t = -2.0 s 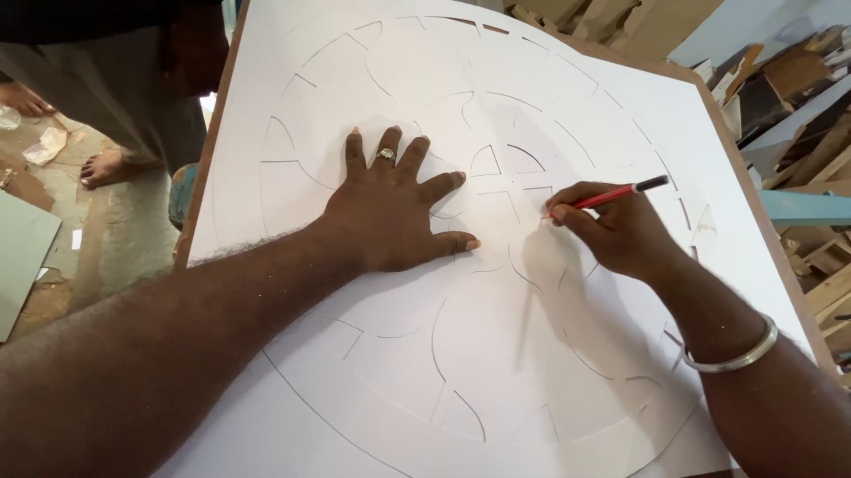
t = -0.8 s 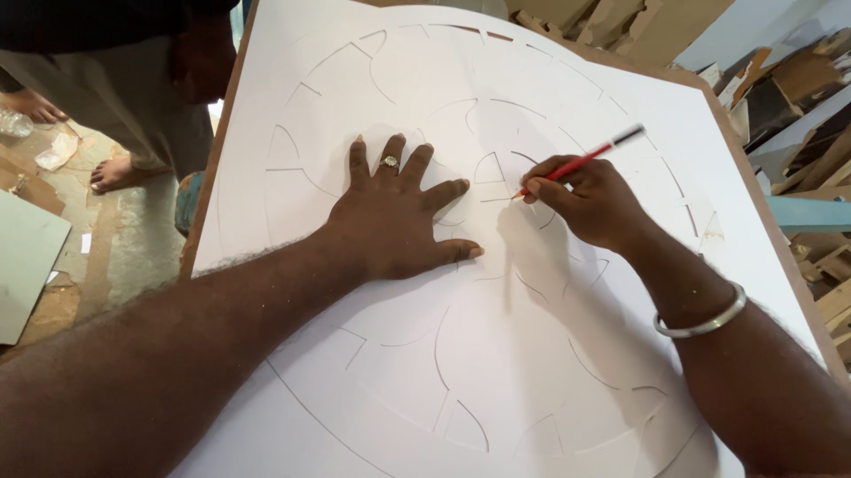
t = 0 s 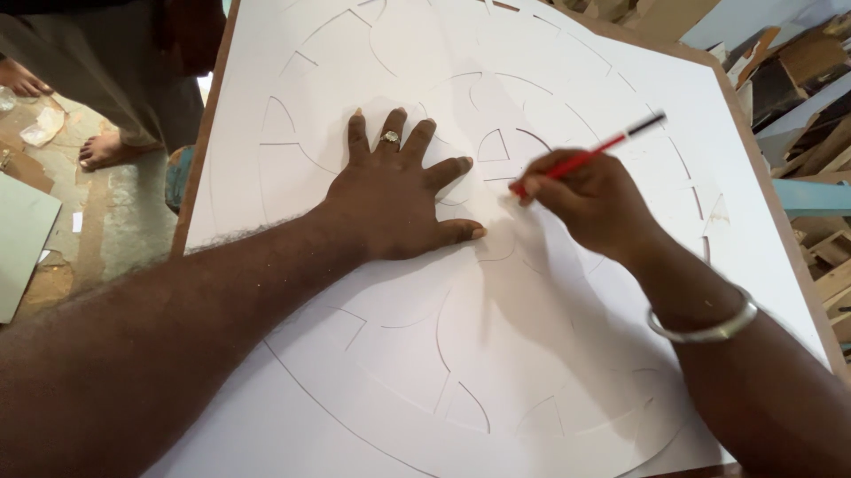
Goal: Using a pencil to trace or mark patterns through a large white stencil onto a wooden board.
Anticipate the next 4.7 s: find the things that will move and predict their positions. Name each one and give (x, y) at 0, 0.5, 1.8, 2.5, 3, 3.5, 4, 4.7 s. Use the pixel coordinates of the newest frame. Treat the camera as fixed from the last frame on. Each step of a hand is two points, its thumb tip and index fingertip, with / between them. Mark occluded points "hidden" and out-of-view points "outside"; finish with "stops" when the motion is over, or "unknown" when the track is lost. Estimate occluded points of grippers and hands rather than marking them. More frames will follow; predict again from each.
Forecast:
red pencil with black end: (582, 158) (578, 214) (566, 172) (610, 228) (594, 265) (621, 217) (658, 253) (640, 185)
right hand: (531, 183)/(524, 186) (530, 238)/(528, 251) (525, 204)/(521, 213) (560, 253)/(559, 266) (540, 284)/(536, 275) (567, 236)/(554, 241) (601, 271)/(595, 283) (592, 206)/(584, 212)

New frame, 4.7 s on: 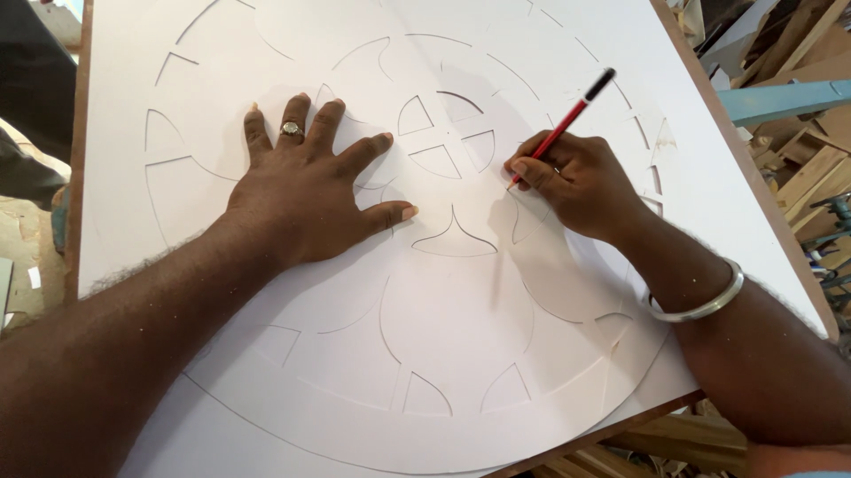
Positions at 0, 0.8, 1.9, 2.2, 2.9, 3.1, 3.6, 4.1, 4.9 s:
red pencil with black end: (560, 129) (635, 157) (618, 122) (598, 116) (645, 115) (629, 71) (574, 71) (604, 49) (526, 29)
right hand: (516, 159)/(512, 167) (582, 176)/(576, 179) (574, 132)/(563, 134) (554, 126)/(545, 131) (601, 134)/(590, 146) (588, 93)/(580, 102) (546, 102)/(547, 109) (561, 67)/(552, 71) (504, 46)/(506, 63)

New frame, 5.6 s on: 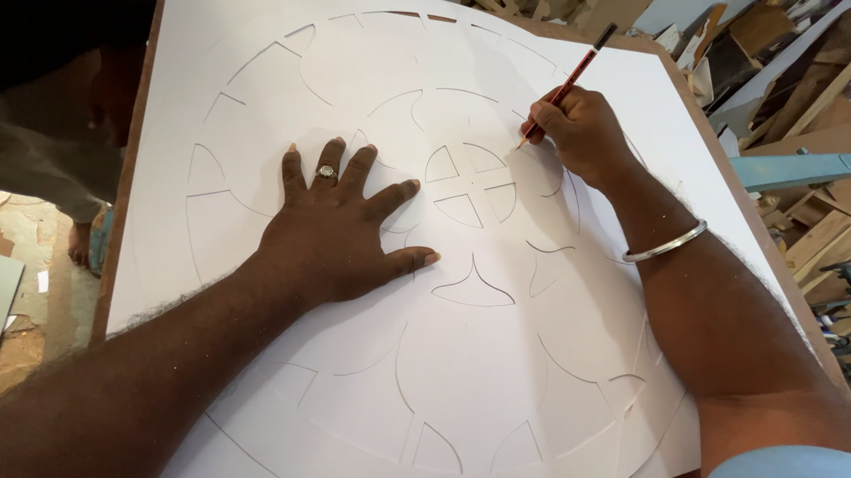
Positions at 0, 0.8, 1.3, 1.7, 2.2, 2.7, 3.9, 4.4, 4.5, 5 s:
red pencil with black end: (566, 86) (565, 74) (555, 58) (621, 112) (572, 108) (543, 81) (540, 61) (489, 38) (468, 32) (495, 53)
right hand: (538, 106)/(533, 119) (538, 92)/(534, 103) (527, 76)/(526, 88) (584, 132)/(578, 147) (543, 121)/(535, 129) (511, 97)/(499, 103) (512, 75)/(506, 90) (469, 53)/(470, 68) (445, 49)/(448, 65) (469, 72)/(467, 88)

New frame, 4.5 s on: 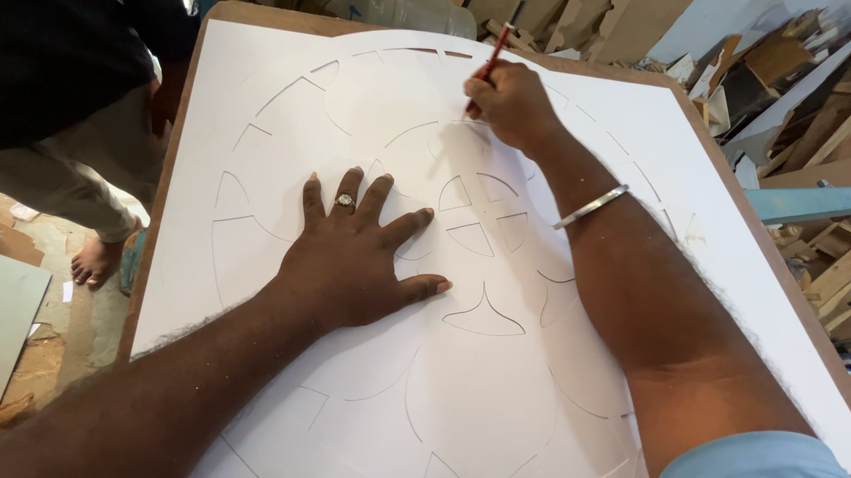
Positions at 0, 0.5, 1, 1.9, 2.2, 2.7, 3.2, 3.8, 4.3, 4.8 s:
red pencil with black end: (491, 66) (516, 87) (510, 101) (471, 96) (473, 85) (458, 71) (423, 96) (481, 101) (440, 141) (437, 133)
left hand: (441, 288)/(425, 211) (444, 291)/(427, 213) (441, 294)/(426, 215) (441, 291)/(425, 211) (440, 291)/(424, 211) (439, 291)/(424, 211) (437, 291)/(424, 212) (439, 292)/(419, 217) (441, 290)/(407, 207) (440, 287)/(401, 211)
right hand: (467, 81)/(470, 96) (489, 105)/(487, 119) (474, 118)/(467, 125) (441, 113)/(439, 124) (443, 98)/(442, 114) (438, 80)/(441, 97) (395, 117)/(397, 130) (447, 114)/(438, 127) (407, 164)/(407, 176) (403, 158)/(405, 169)

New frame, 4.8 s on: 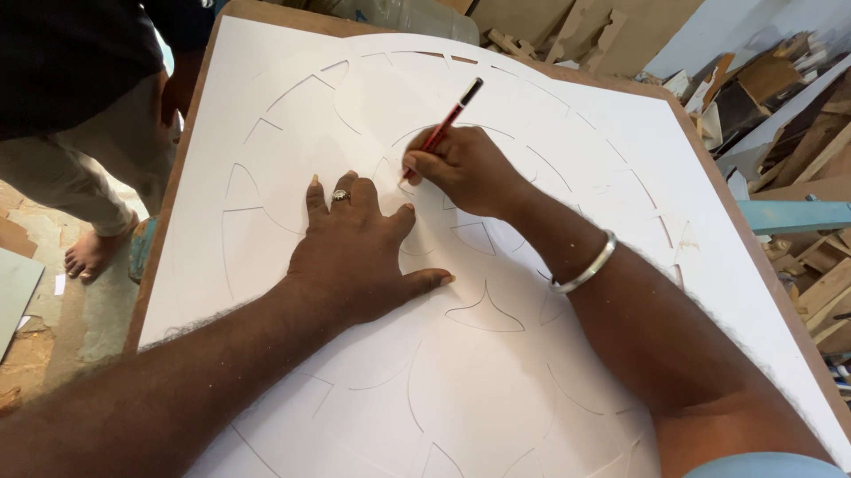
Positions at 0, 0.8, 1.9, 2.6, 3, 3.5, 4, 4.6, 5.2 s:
red pencil with black end: (440, 133) (393, 144) (457, 138) (478, 146) (432, 177) (446, 180) (476, 187) (467, 239) (423, 197)
left hand: (442, 283)/(404, 208) (441, 274)/(392, 221) (438, 270)/(382, 237) (355, 226)/(359, 208) (356, 227)/(361, 210) (367, 228)/(362, 208) stops
right hand: (407, 157)/(408, 168) (369, 176)/(374, 188) (425, 162)/(425, 177) (445, 157)/(436, 161) (397, 201)/(396, 213) (411, 212)/(414, 222) (441, 215)/(443, 224) (435, 270)/(439, 276) (391, 222)/(388, 219)

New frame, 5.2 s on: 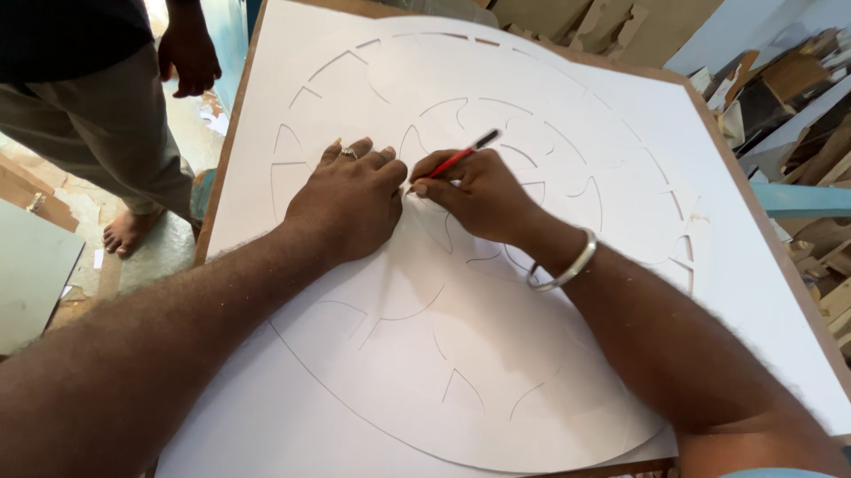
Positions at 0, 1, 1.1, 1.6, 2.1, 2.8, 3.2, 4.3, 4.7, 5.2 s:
red pencil with black end: (449, 163) (667, 355) (658, 356) (641, 282) (677, 320) (752, 413) (648, 395) (742, 326) (780, 368) (720, 355)
left hand: (395, 193)/(392, 174) (429, 257)/(388, 194) (429, 257)/(387, 196) (427, 259)/(390, 185) (426, 258)/(388, 190) (417, 252)/(377, 196) (418, 251)/(378, 198) (412, 255)/(381, 210) stops
right hand: (417, 187)/(414, 184) (602, 377)/(601, 380) (591, 380)/(589, 377) (583, 307)/(583, 308) (616, 342)/(612, 344) (668, 413)/(669, 407) (585, 411)/(601, 408) (676, 341)/(668, 349) (702, 369)/(694, 366) (649, 366)/(646, 363)

